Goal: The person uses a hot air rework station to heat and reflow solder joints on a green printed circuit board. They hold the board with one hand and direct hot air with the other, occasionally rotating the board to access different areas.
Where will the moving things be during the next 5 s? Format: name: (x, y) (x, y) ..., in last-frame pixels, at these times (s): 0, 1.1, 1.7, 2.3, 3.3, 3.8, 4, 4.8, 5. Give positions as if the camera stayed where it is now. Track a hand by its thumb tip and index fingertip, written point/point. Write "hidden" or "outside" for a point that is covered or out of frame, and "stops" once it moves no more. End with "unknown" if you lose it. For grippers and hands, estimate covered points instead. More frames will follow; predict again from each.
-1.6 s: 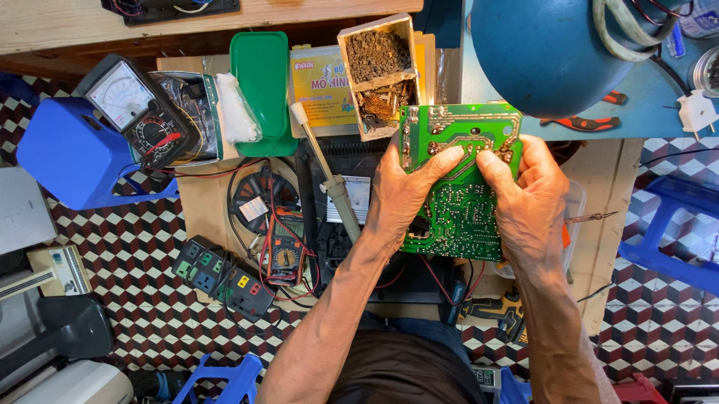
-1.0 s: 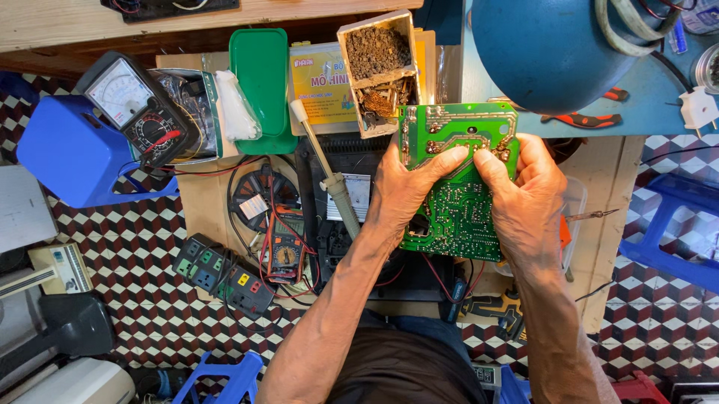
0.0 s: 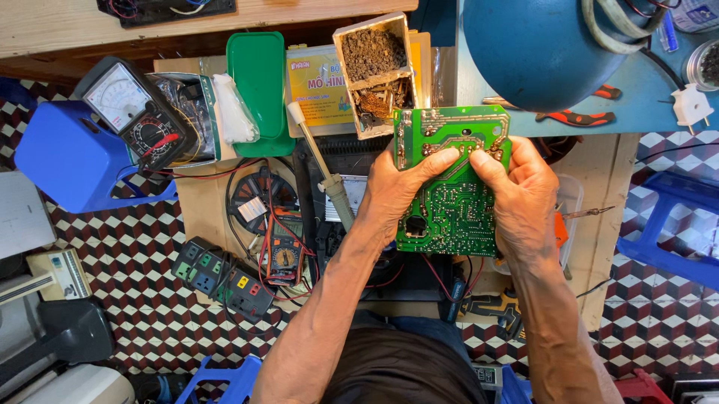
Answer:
green printed circuit board: (451, 181) (457, 186) (439, 188) (432, 184) (428, 187) (428, 187) (429, 186) (429, 165) (426, 164)
orange soldering gun: (559, 230) (544, 244) outside outside outside outside outside (587, 256) (566, 247)
left hand: (450, 156)/(446, 137) (445, 157)/(452, 148) (440, 160)/(451, 147) (433, 159)/(438, 146) (428, 161)/(436, 147) (428, 160)/(434, 144) (430, 159)/(438, 146) (418, 137)/(427, 121) (419, 139)/(427, 119)
right hand: (478, 153)/(479, 136) (533, 268)/(563, 254) outside (715, 139)/(717, 150) (708, 141)/(713, 151) (712, 139)/(711, 153) (711, 138)/(712, 151) (512, 251)/(511, 235) (498, 249)/(493, 233)

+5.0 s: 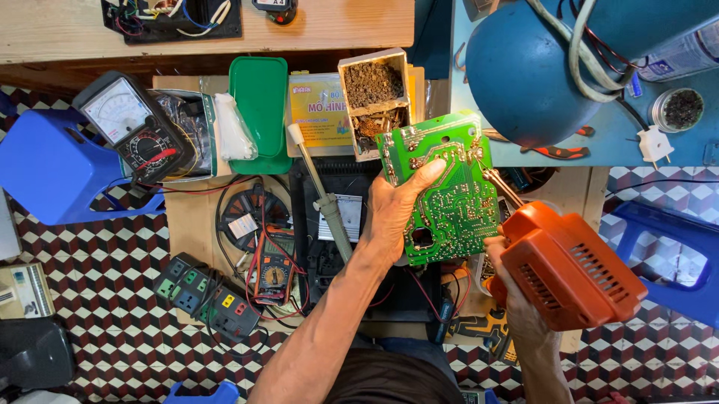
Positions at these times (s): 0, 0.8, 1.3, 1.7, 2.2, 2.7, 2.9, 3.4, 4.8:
green printed circuit board: (440, 189) (440, 195) (468, 197) (487, 219) (484, 214) (477, 211) stops
orange soldering gun: (565, 266) (575, 252) (595, 241) (634, 229) (622, 218) (611, 219) (611, 218) (610, 219) (617, 218)
left hand: (438, 167)/(440, 148) (437, 178)/(438, 160) (428, 179)/(450, 166) (411, 153)/(462, 177) (432, 161)/(452, 161) (435, 160)/(450, 164) (429, 163)/(445, 166) (434, 166)/(449, 168) (436, 163)/(450, 167)
right hand: (496, 268)/(492, 253) (506, 245)/(523, 226) (529, 234)/(560, 210) (558, 231)/(587, 202) (550, 220)/(583, 196) (544, 220)/(574, 197) stops

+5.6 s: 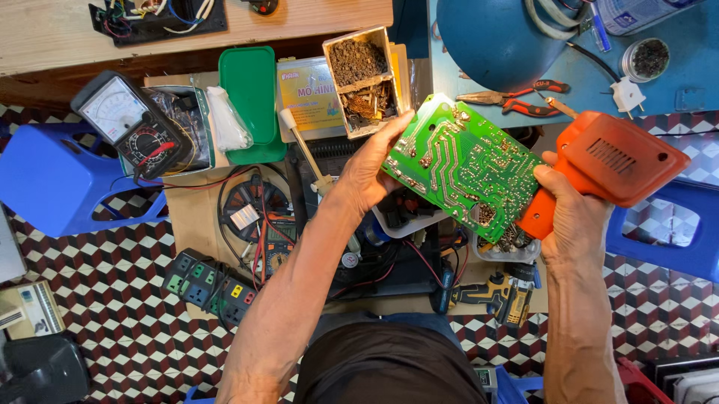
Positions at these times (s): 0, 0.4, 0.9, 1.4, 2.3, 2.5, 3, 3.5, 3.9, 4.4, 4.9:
green printed circuit board: (462, 168) (475, 155) (481, 152) (480, 151) (478, 148) (479, 148) (479, 151) (475, 157) (457, 148) (433, 122) (432, 124)
orange soldering gun: (612, 163) (631, 157) (634, 159) (633, 159) (631, 156) (631, 156) (630, 157) (620, 155) (599, 138) (559, 201) (507, 184)
left hand: (407, 115)/(422, 122) (421, 132)/(428, 112) (430, 126)/(430, 107) (432, 127)/(427, 102) (436, 125)/(425, 98) (438, 124)/(427, 101) (439, 122)/(428, 103) (439, 126)/(423, 106) (418, 127)/(420, 120) (399, 119)/(397, 105) (360, 109)/(387, 103)
right hand: (540, 173)/(572, 145) (551, 166)/(597, 136) (557, 165)/(602, 137) (557, 166)/(602, 139) (556, 167)/(602, 138) (556, 165)/(599, 137) (554, 166)/(595, 139) (546, 163)/(585, 138) (531, 145)/(560, 121) (493, 204)/(499, 189) (451, 199)/(452, 195)

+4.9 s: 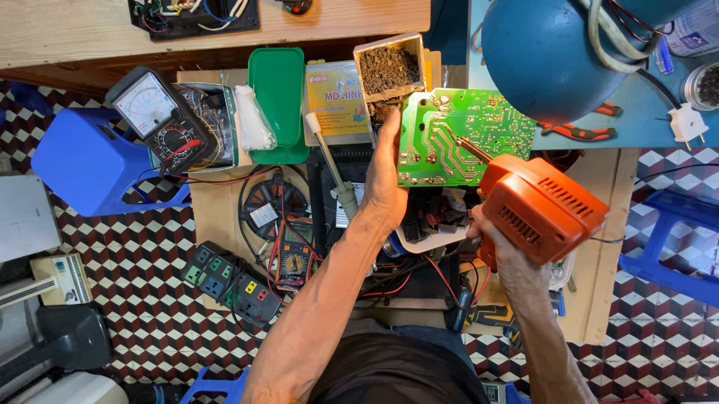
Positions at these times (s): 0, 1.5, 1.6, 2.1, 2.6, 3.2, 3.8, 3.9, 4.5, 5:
green printed circuit board: (465, 138) (467, 143) (468, 144) (468, 149) (494, 139) (475, 127) stops
orange soldering gun: (540, 209) (588, 221) (592, 226) (600, 233) (634, 239) (594, 240) (537, 193) (531, 192) (532, 185) (530, 184)
left hand: (390, 118)/(419, 113) (411, 122)/(432, 121) (412, 122)/(433, 122) (412, 126)/(430, 128) (425, 114)/(449, 115) (418, 109)/(436, 106) stops
right hand: (477, 218)/(479, 214) (522, 210)/(548, 189) (528, 212)/(559, 191) (530, 213)/(552, 181) (570, 215)/(587, 184) (529, 227)/(542, 207) (480, 196)/(483, 193) (476, 197)/(480, 193) (474, 191)/(479, 188) (472, 190)/(475, 189)

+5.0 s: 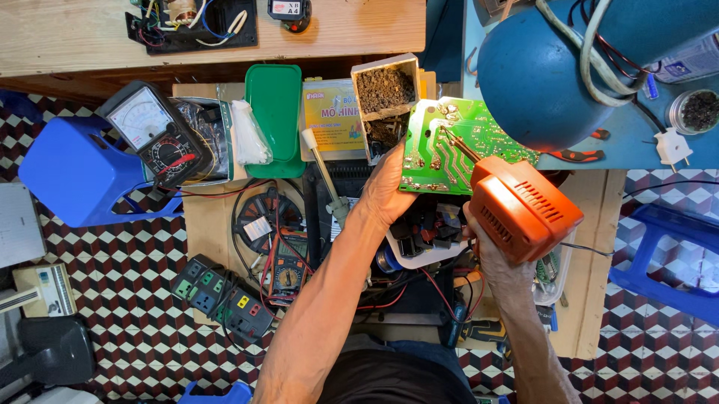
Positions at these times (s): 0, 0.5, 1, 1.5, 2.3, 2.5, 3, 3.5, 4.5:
orange soldering gun: (522, 209) (521, 210) (523, 206) (531, 211) (515, 216) (513, 216) (511, 215) (509, 214) (519, 212)
right hand: (466, 213)/(469, 212) (466, 218)/(471, 207) (469, 211)/(475, 207) (473, 220)/(483, 206) (483, 233)/(488, 221) (485, 235)/(490, 220) (481, 233)/(490, 215) (477, 231)/(483, 214) (475, 220)/(492, 205)

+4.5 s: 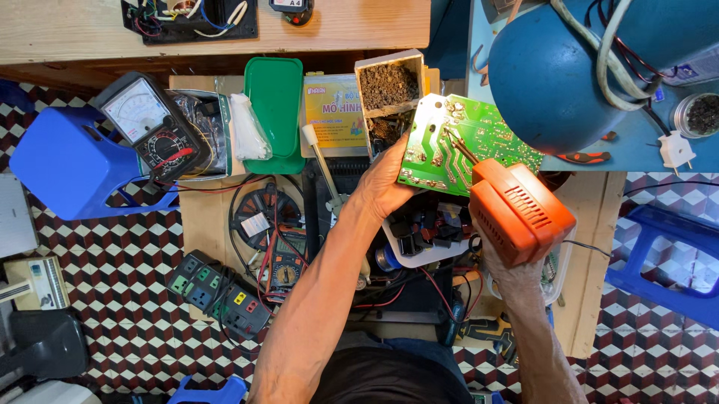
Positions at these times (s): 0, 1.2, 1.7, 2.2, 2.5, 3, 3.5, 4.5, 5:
orange soldering gun: (520, 211) (526, 207) (531, 206) (529, 207) (533, 208) (533, 209) (530, 209) (535, 204) (535, 203)

